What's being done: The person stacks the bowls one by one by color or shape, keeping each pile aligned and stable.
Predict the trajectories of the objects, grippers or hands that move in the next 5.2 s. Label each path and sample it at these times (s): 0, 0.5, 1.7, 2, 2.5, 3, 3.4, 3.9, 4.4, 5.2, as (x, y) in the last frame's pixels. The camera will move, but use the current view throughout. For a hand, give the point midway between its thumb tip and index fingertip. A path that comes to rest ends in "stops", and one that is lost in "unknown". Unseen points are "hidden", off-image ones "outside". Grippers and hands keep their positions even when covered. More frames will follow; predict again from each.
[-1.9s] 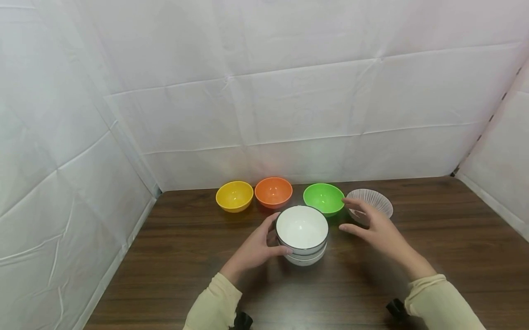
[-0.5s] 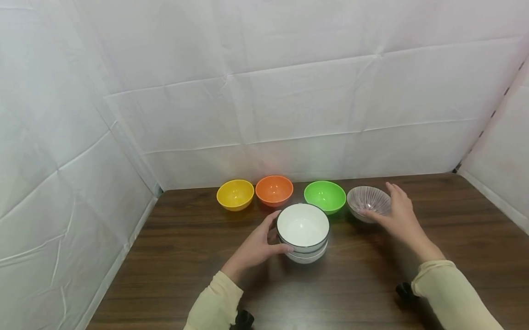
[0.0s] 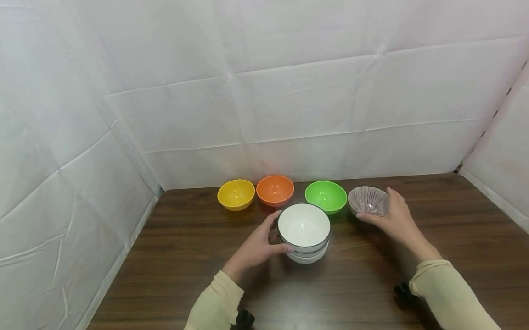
purple striped ceramic bowl: (369, 203) (369, 202) (370, 204) (371, 202) (371, 200) (366, 200) (361, 199) (353, 198) (342, 197) (311, 213)
right hand: (373, 199) (370, 203) (375, 203) (376, 201) (375, 198) (370, 197) (365, 196) (358, 193) (346, 193) (316, 207)

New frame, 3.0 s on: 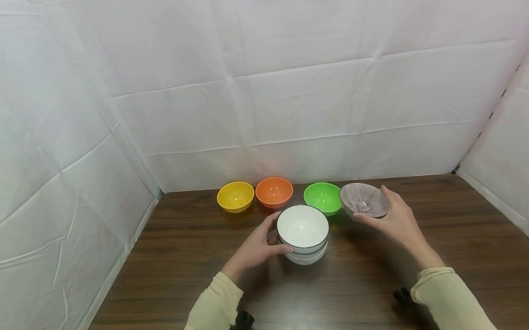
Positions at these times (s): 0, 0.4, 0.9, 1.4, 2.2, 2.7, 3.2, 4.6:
purple striped ceramic bowl: (364, 201) (359, 200) (351, 199) (340, 198) (309, 214) (305, 221) (303, 224) (302, 226)
right hand: (368, 198) (363, 197) (356, 194) (344, 194) (315, 209) (310, 214) (308, 218) (308, 219)

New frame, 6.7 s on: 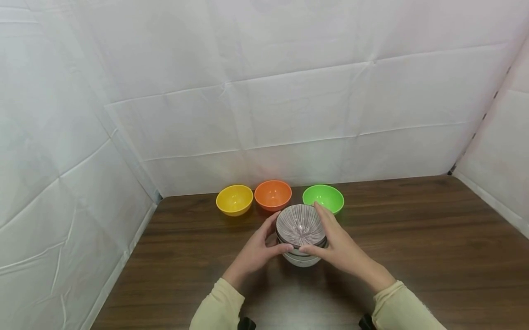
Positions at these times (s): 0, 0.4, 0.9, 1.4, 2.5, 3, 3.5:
right hand: (308, 221) (307, 222) (316, 212) (321, 204) (329, 195) stops

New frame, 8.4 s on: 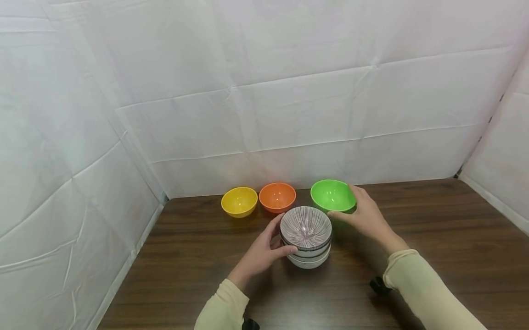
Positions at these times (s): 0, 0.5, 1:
green plastic bowl: (333, 196) (331, 192) (325, 188)
right hand: (337, 196) (335, 192) (331, 188)

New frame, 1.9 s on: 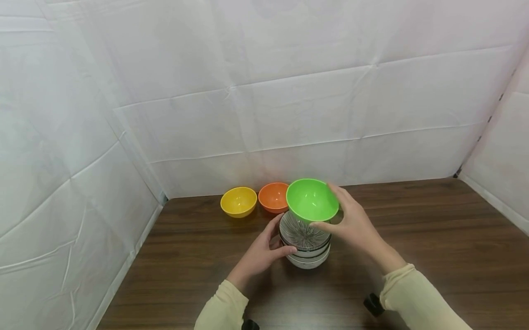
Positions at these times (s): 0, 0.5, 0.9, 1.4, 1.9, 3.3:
green plastic bowl: (312, 201) (308, 214) (306, 219) (306, 222) (304, 225) hidden
right hand: (319, 201) (315, 212) (313, 217) (311, 220) (312, 222) unknown

